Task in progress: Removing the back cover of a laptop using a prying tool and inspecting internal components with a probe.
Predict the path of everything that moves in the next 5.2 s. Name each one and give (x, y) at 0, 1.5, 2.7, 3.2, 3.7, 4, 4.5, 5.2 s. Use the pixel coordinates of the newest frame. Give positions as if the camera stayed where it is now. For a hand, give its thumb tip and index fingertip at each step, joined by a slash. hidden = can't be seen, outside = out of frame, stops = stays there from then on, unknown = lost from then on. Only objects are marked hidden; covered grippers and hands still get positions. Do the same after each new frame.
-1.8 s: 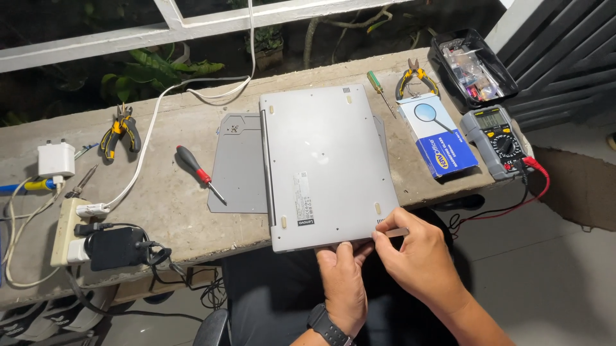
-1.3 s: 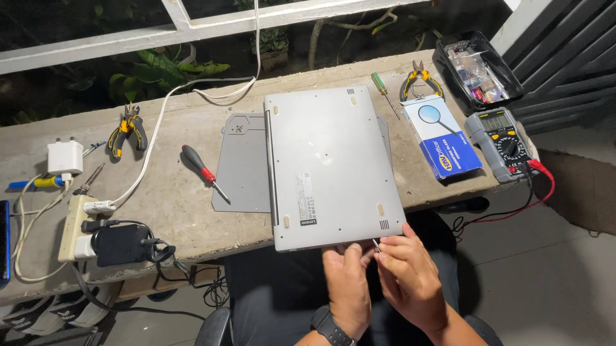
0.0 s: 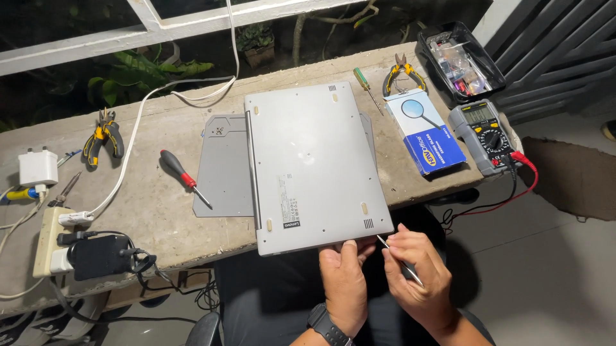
silver laptop: (314, 167) (302, 172) hidden hidden (308, 164) (303, 171) stops
metal prying tool: (401, 261) (383, 266) hidden (155, 203) (226, 201) (421, 214) (410, 242) (402, 261)
red and black screwdriver: (184, 177) (184, 177) (134, 215) (161, 176) (176, 193) stops
left hand: (352, 239)/(370, 232) (348, 256)/(341, 246) unknown
right hand: (386, 251)/(391, 252) (364, 259)/(368, 266) (177, 224)/(180, 218) (179, 210)/(160, 164) (231, 211)/(235, 217) (425, 213)/(406, 213) (394, 249)/(395, 243) (390, 257)/(388, 251)

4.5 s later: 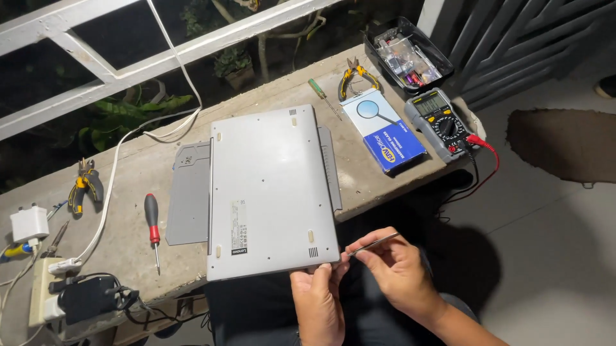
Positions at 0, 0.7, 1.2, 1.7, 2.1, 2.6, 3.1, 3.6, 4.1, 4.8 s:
silver laptop: (269, 190) (269, 191) (270, 192) (268, 192) (270, 191) (266, 192) (263, 194) (265, 196) (254, 206) (243, 202)
metal prying tool: (373, 244) (361, 265) (371, 268) (368, 238) (359, 210) (348, 217) (350, 225) (352, 226) (339, 242) (322, 253)
left hand: (328, 263)/(319, 248) (329, 262)/(326, 248) (338, 261)/(337, 252) (332, 260)/(329, 250) (333, 263)/(328, 255) (330, 267)/(330, 254) (327, 269)/(333, 259) (351, 273)/(342, 264) (338, 317)/(339, 310) (293, 267)/(276, 228)
right hand: (359, 253)/(359, 247) (351, 262)/(345, 257) (351, 264)/(353, 261) (348, 243)/(348, 236) (340, 217)/(340, 210) (334, 220)/(331, 214) (337, 226)/(345, 228) (340, 225)/(349, 226) (326, 243)/(333, 243) (307, 258)/(309, 257)

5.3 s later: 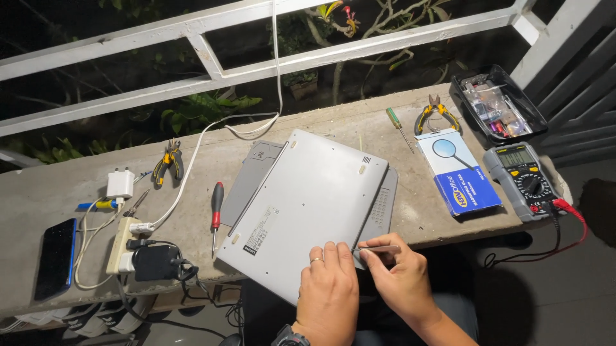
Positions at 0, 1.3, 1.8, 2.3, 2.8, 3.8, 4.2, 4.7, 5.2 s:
silver laptop: (307, 211) (307, 213) (303, 215) (310, 219) (317, 217) (333, 209) stops
metal prying tool: (378, 249) (371, 257) (390, 239) (354, 142) (375, 161) (422, 203) (376, 247) (346, 267) (339, 303)
left hand: (344, 265)/(339, 243) (348, 264)/(342, 245) (321, 297)/(317, 275) (288, 299)/(256, 285) (274, 294)/(233, 254) (277, 233)/(256, 220) (249, 284)/(256, 271) (254, 275)/(254, 271) (260, 268)/(253, 264)
right hand: (364, 252)/(367, 247) (362, 254)/(359, 250) (376, 244)/(375, 236) (366, 151)/(359, 149) (405, 158)/(397, 158) (418, 209)/(422, 203) (372, 249)/(367, 248) (340, 273)/(337, 270) (331, 304)/(319, 291)

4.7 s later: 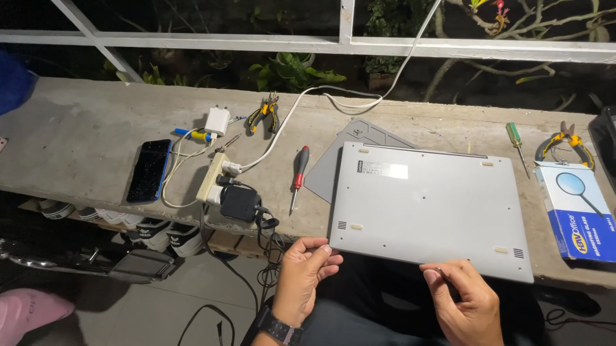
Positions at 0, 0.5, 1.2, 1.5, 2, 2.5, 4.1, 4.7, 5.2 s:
metal prying tool: (435, 270) (422, 303) (429, 301) (430, 298) (412, 291) (424, 281) (570, 307) (544, 279) (552, 262)
left hand: (329, 246)/(327, 242) (339, 242)/(328, 236) (330, 251)/(328, 239) (333, 251)/(328, 238) (343, 254)/(325, 243) (342, 252)/(325, 239) unknown
right hand: (427, 274)/(422, 270) (414, 301)/(400, 284) (419, 300)/(404, 285) (417, 295)/(408, 275) (396, 278)/(407, 285) (417, 274)/(425, 287) (541, 290)/(549, 294) (532, 276)/(526, 259) (528, 255)/(517, 249)

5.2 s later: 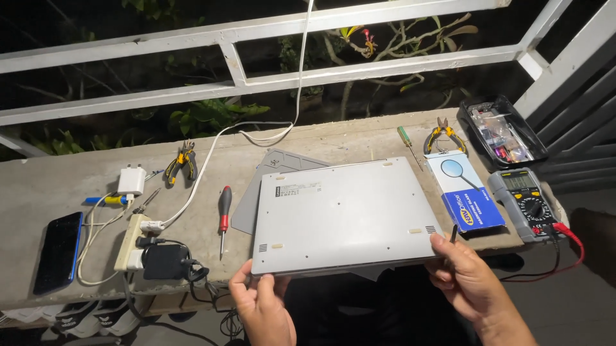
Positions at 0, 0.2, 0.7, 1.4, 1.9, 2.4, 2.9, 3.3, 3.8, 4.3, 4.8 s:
silver laptop: (343, 213) (341, 214) (388, 228) (370, 222) stops
metal prying tool: (452, 239) (456, 239) (415, 266) (364, 301) (361, 299) (377, 306) (379, 307) (363, 308) (369, 308) (353, 335) (336, 321)
left hand: (267, 275)/(252, 264) (259, 267)/(243, 253) (287, 178)/(290, 160) (298, 167)/(305, 157) (305, 194)/(304, 191) (312, 238)/(309, 232) (320, 257)/(314, 273) (321, 265)/(319, 279) (314, 272)/(321, 268) (310, 277)/(317, 269) (313, 281)/(322, 278)
right hand: (434, 239)/(427, 235) (435, 244)/(433, 243) (377, 322)/(385, 308) (324, 299)/(329, 302) (324, 304)/(353, 317) (363, 310)/(369, 330) (361, 304)/(353, 316) (363, 319)/(357, 315) (364, 314)/(360, 305) (338, 328)/(345, 332) (336, 324)/(342, 333)

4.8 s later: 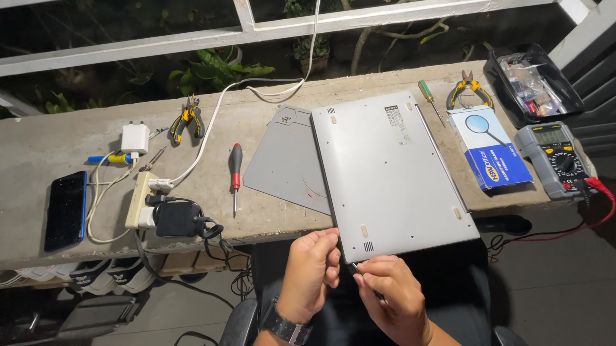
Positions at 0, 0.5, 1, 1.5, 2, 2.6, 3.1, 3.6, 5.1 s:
metal prying tool: (361, 272) (389, 276) (385, 268) (390, 267) (393, 269) (450, 274) (510, 254) (457, 273) (485, 266)
left hand: (333, 235)/(342, 233) (336, 237)/(345, 236) (337, 237)/(346, 235) (338, 237)/(344, 235) (340, 236)/(346, 236) (350, 239)/(345, 245) stops
right hand: (360, 275)/(367, 283) (384, 277)/(392, 282) (385, 277)/(393, 283) (389, 277)/(395, 278) (390, 274)/(396, 279) (430, 260)/(440, 265) (489, 239)/(499, 248) (437, 263)/(450, 267) (463, 251)/(472, 255)

